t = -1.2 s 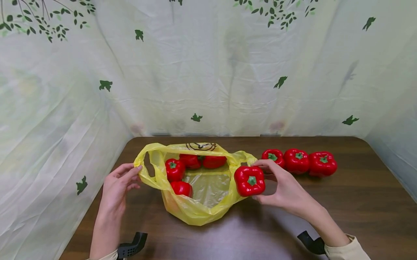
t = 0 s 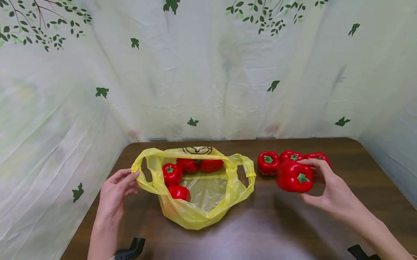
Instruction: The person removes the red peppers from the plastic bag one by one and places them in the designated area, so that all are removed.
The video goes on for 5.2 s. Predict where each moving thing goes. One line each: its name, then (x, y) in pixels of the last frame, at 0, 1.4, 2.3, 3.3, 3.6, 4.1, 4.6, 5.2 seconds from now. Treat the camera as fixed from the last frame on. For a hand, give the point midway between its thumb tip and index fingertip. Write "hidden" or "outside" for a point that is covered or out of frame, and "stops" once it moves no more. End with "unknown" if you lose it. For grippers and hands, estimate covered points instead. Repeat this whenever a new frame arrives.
red bell pepper: (295, 176) (354, 171) (346, 167) (341, 165) stops
right hand: (293, 180) (352, 172) (342, 169) (336, 165) (338, 165) (335, 159) (308, 161) (272, 169)

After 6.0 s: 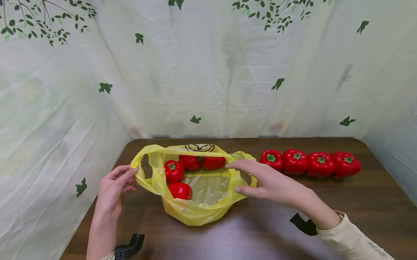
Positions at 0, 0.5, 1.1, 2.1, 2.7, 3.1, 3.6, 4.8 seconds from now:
red bell pepper: (180, 191) (180, 191) (180, 191) (180, 191) (186, 187) (195, 181) (207, 181) (256, 183)
right hand: (225, 179) (197, 179) (179, 185) (175, 186) (182, 184) (192, 181) (205, 181) (255, 184)

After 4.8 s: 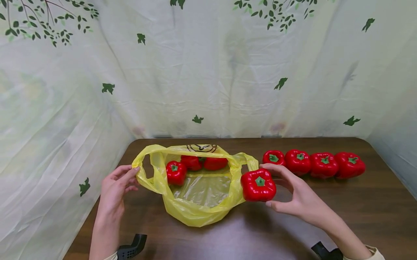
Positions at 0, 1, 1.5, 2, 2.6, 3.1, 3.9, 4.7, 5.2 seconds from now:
red bell pepper: (258, 185) (279, 184) (280, 181) (276, 182) stops
right hand: (257, 184) (277, 183) (278, 180) (277, 180) (274, 175) (242, 179) (200, 164) (169, 166) (167, 170)

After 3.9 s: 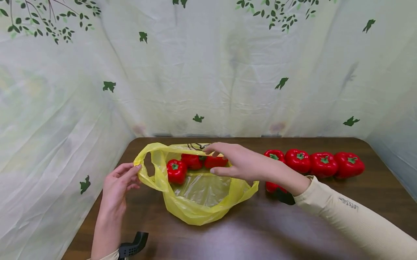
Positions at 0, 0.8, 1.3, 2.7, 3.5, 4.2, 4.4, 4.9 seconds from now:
red bell pepper: (177, 171) (177, 171) (176, 170) (182, 174) (199, 171) (221, 176) (227, 176) (252, 173)
right hand: (201, 162) (170, 165) (167, 169) (179, 174) (197, 170) (220, 176) (226, 177) (251, 174)

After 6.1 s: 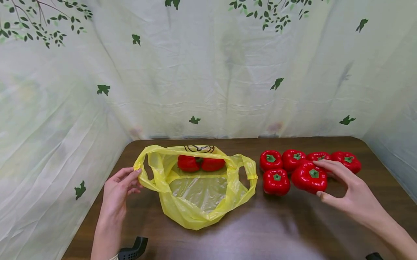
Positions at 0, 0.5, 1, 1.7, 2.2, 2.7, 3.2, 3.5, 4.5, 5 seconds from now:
red bell pepper: (309, 177) (307, 183) (306, 184) (303, 182) stops
right hand: (308, 177) (304, 183) (304, 183) (303, 181) (303, 175) (280, 172) (248, 168) (227, 169) (200, 157) (199, 157)

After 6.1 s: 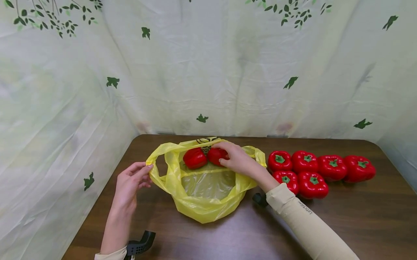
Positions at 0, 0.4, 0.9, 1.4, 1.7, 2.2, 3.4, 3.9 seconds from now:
red bell pepper: (218, 157) (218, 157) (216, 168) (212, 175) (209, 178) (206, 183) (245, 185) (276, 189)
right hand: (210, 154) (211, 155) (207, 166) (205, 172) (200, 176) (199, 179) (243, 185) (273, 191)

